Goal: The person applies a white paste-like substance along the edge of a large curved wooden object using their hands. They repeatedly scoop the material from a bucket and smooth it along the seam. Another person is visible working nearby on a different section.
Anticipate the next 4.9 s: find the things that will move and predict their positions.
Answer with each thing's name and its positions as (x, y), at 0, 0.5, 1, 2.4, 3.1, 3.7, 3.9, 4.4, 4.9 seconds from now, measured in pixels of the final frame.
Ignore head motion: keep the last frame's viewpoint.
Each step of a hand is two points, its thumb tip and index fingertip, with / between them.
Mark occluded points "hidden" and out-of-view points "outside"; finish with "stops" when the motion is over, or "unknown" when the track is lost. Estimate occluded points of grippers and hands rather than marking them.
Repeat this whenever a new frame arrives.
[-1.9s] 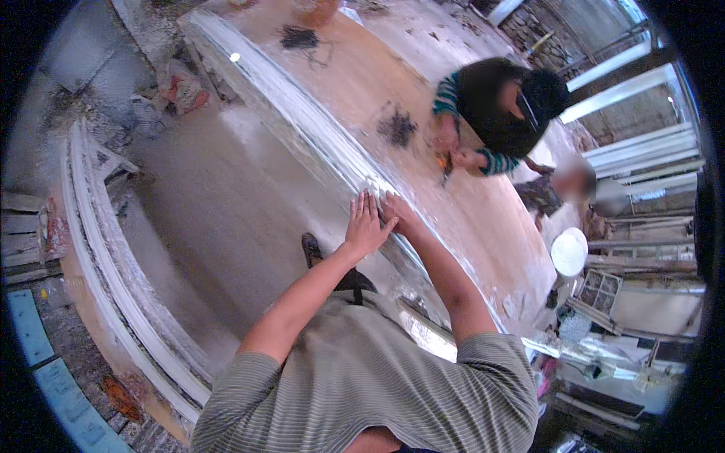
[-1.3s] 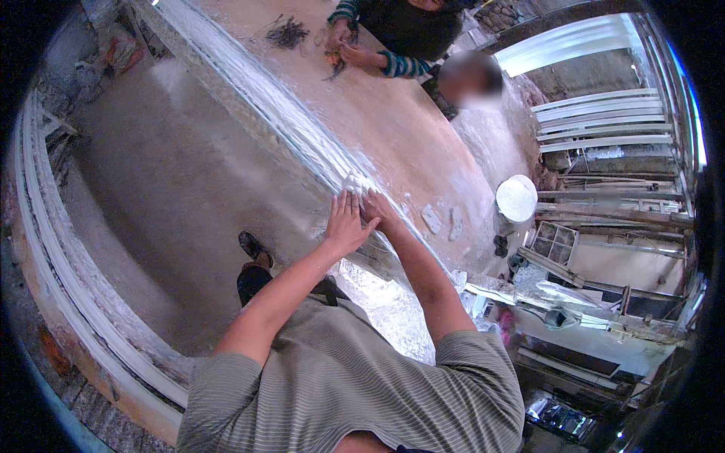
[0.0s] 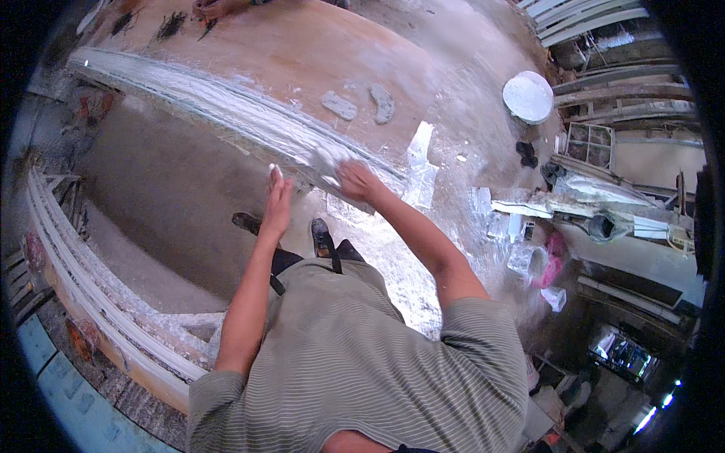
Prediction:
left hand: (288, 180)/(274, 168) (277, 173)/(264, 162) (223, 134)/(216, 128) (90, 58)/(89, 61) (71, 68)/(70, 72) (69, 68)/(73, 66) (70, 61)/(74, 57) (73, 53)/(78, 48) (76, 52)/(81, 48)
right hand: (339, 185)/(341, 171) (378, 203)/(386, 196) (274, 129)/(272, 120) (103, 69)/(98, 67) (75, 68)/(77, 67) (75, 62)/(79, 58) (75, 59)/(79, 56) (87, 54)/(91, 54) (135, 45)/(140, 43)

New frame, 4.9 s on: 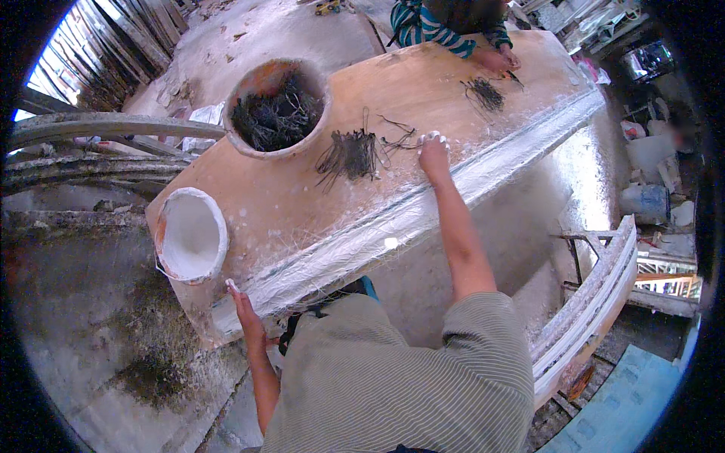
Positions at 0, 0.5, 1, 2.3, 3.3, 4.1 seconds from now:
left hand: (244, 294)/(232, 285) (242, 300)/(230, 290) (229, 313)/(226, 305) (220, 314)/(223, 311) (213, 315)/(225, 314) (168, 327)/(175, 322)
right hand: (421, 149)/(427, 141) (404, 147)/(411, 143) (230, 300)/(223, 289) (235, 303)/(240, 294) (249, 284)/(256, 269) (221, 354)/(215, 338)

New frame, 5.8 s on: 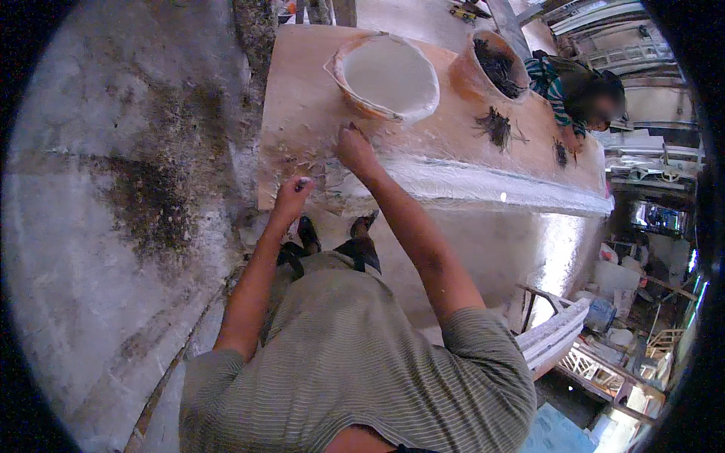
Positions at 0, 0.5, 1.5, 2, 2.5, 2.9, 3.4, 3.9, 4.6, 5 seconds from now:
left hand: (315, 185)/(309, 185) (310, 186)/(303, 185) (300, 169)/(297, 166) (298, 170)/(294, 166) (309, 153)/(302, 143) (355, 183)/(361, 158) (437, 197)/(449, 176) (403, 211)/(419, 192) (412, 190)/(425, 170) (472, 196)/(479, 177)
right hand: (338, 146)/(343, 132) (346, 130)/(349, 123) (314, 172)/(335, 155) (403, 165)/(411, 170) (386, 157)/(394, 164) (468, 174)/(474, 180) (471, 175)/(475, 177) (442, 174)/(457, 180) (484, 166)/(487, 174) (497, 179)/(507, 178)

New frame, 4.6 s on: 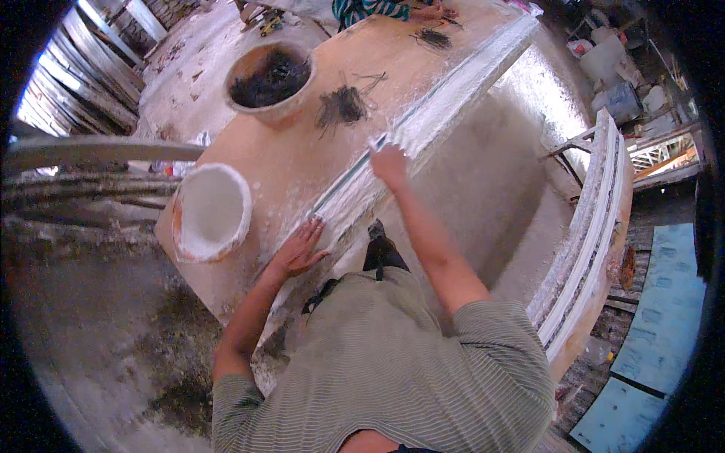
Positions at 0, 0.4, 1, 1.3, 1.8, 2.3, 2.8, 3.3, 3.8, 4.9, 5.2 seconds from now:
left hand: (327, 249)/(324, 221) (382, 195)/(375, 168) (406, 197)/(402, 170) (337, 274)/(330, 247) (264, 314)/(244, 298) (270, 308)/(256, 290) (273, 289)/(272, 270) (274, 306)/(273, 286) (299, 288)/(303, 270) (319, 261)/(322, 239) (343, 240)/(346, 221)
right hand: (375, 150)/(390, 147) (396, 146)/(407, 131) (422, 120)/(440, 114) (359, 192)/(377, 176) (300, 292)/(290, 268) (286, 296)/(277, 271) (280, 326)/(287, 312) (322, 254)/(316, 241) (321, 257)/(324, 245) (341, 227)/(355, 221) (358, 217)/(368, 211)

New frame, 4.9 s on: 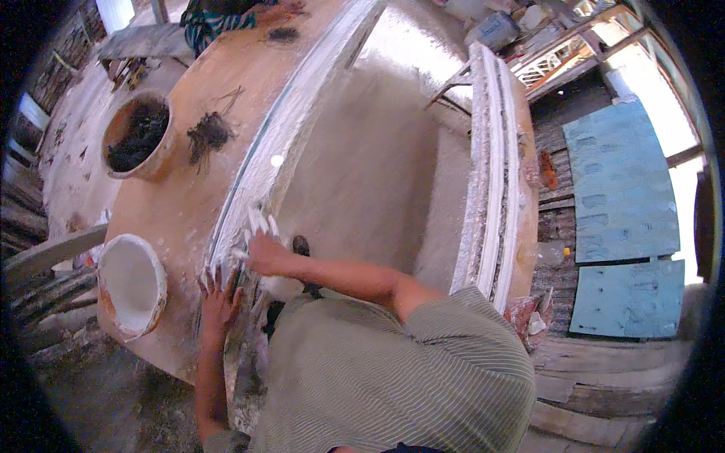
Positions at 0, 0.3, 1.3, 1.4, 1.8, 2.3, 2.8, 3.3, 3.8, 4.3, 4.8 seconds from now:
left hand: (240, 288)/(234, 267) (251, 259)/(247, 240) (279, 189)/(269, 168) (271, 218)/(259, 195) (238, 326)/(220, 307) (244, 330)/(231, 310) (240, 284)/(221, 264) (239, 341)/(224, 322) (239, 321)/(232, 302) (261, 238)/(257, 220) (287, 159)/(280, 142)
right hand: (244, 248)/(255, 237) (256, 232)/(264, 222) (288, 124)/(296, 112) (270, 160)/(280, 144) (239, 289)/(225, 260) (234, 306)/(223, 282) (241, 246)/(248, 231) (239, 317)/(232, 299) (238, 209)/(234, 197) (246, 182)/(252, 169) (306, 107)/(313, 100)

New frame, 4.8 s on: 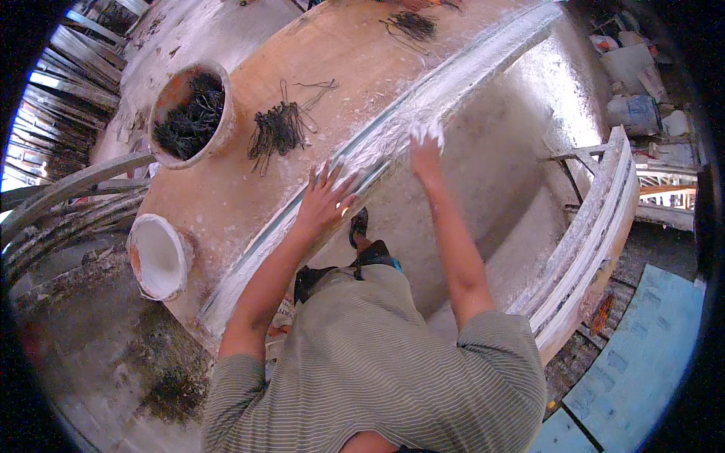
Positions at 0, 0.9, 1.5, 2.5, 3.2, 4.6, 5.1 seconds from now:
left hand: (353, 199)/(354, 174) (355, 205)/(360, 184) (431, 120)/(433, 102) (440, 120)/(439, 103) (408, 135)/(403, 115) (402, 144)/(396, 121) (416, 141)/(411, 118)
right hand: (404, 139)/(417, 129) (381, 154)/(401, 147) (455, 86)/(457, 80) (445, 108)/(452, 113) (434, 108)/(442, 114) (452, 128)/(458, 122) (462, 123)/(469, 120)

